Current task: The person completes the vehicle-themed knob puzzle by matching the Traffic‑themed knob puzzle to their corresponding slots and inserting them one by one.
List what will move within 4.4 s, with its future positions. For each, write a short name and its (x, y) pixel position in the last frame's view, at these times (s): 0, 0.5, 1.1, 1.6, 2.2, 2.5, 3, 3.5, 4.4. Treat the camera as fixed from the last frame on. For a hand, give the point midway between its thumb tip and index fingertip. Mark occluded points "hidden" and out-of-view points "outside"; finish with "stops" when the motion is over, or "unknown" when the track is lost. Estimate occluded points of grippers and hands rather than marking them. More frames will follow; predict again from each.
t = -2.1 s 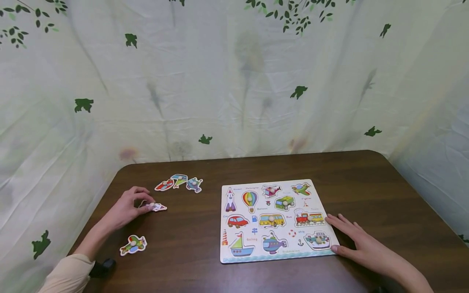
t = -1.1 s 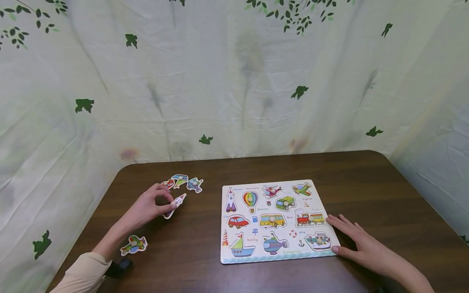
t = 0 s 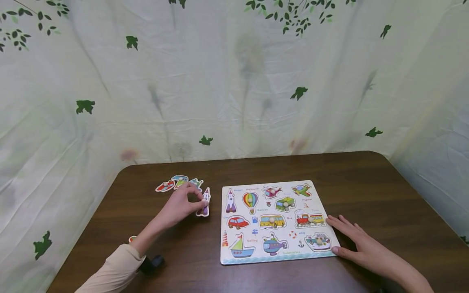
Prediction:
rocket puzzle piece: (204, 203) (221, 200) (229, 202) stops
left hand: (199, 203) (215, 199) (222, 201) (224, 201) (218, 205) (208, 205) (176, 211) (145, 225) (132, 245)

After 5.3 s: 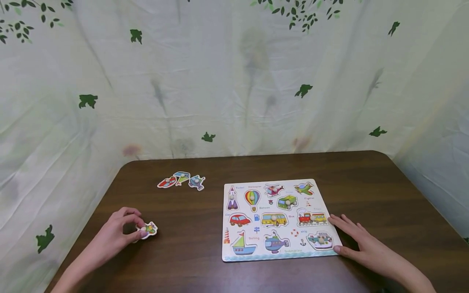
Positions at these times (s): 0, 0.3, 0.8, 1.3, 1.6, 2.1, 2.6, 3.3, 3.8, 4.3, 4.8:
green airplane puzzle piece: (145, 232) (153, 226) (163, 222) (175, 221) (182, 220) (189, 216) (192, 214) (193, 214) (195, 213) (212, 205) (232, 196)
left hand: (140, 232) (148, 227) (157, 223) (170, 220) (177, 219) (185, 217) (187, 214) (187, 215) (189, 212) (206, 205) (226, 196)

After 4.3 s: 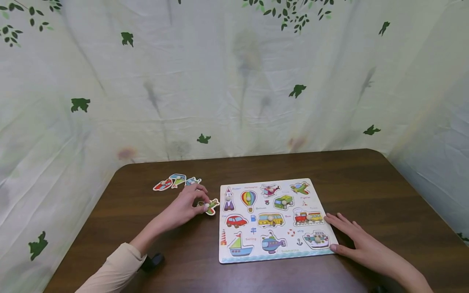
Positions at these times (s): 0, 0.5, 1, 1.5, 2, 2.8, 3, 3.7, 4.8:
green airplane puzzle piece: (207, 207) (228, 197) (247, 189) (261, 188) (275, 190) (293, 187) (297, 188) stops
left hand: (202, 207) (222, 198) (241, 189) (255, 188) (269, 189) (287, 186) (289, 187) (295, 188) (290, 182)

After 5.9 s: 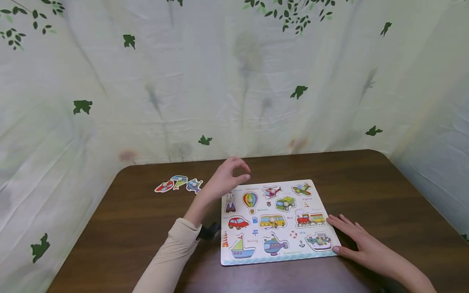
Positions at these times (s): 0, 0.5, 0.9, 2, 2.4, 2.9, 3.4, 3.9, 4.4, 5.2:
blue submarine puzzle piece: (194, 186) (194, 186) (194, 186) (194, 185) (195, 187) (193, 187) (194, 188) (204, 189) (218, 197) (240, 208)
left hand: (242, 175) (211, 172) (192, 174) (187, 185) (188, 185) (187, 186) (187, 187) (198, 190) (211, 197) (233, 209)

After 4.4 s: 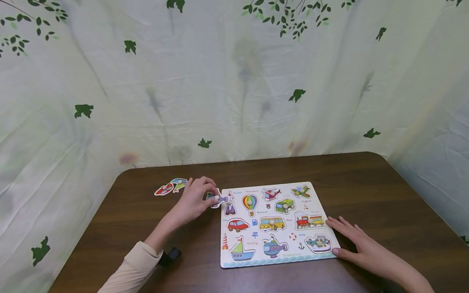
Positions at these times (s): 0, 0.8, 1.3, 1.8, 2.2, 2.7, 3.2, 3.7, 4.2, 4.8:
blue submarine puzzle piece: (218, 199) (240, 210) (256, 223) (270, 237) (274, 246) stops
left hand: (211, 199) (233, 211) (250, 221) (264, 235) (268, 244) (268, 246) (268, 247) (269, 247) (266, 245) (232, 226)

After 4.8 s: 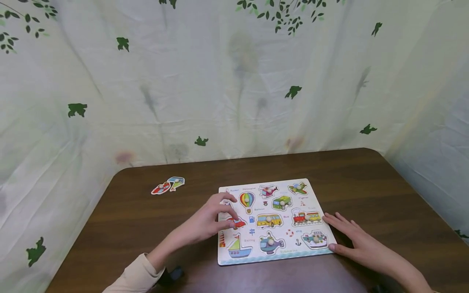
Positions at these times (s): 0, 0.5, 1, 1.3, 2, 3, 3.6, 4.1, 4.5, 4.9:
sailboat puzzle piece: (176, 182) (176, 182) (176, 182) (176, 182) (176, 183) (185, 180) (204, 187) (216, 193) (225, 198) (240, 203)
left hand: (229, 224) (188, 197) (165, 184) (168, 181) (171, 181) (180, 180) (198, 187) (210, 195) (219, 200) (234, 206)

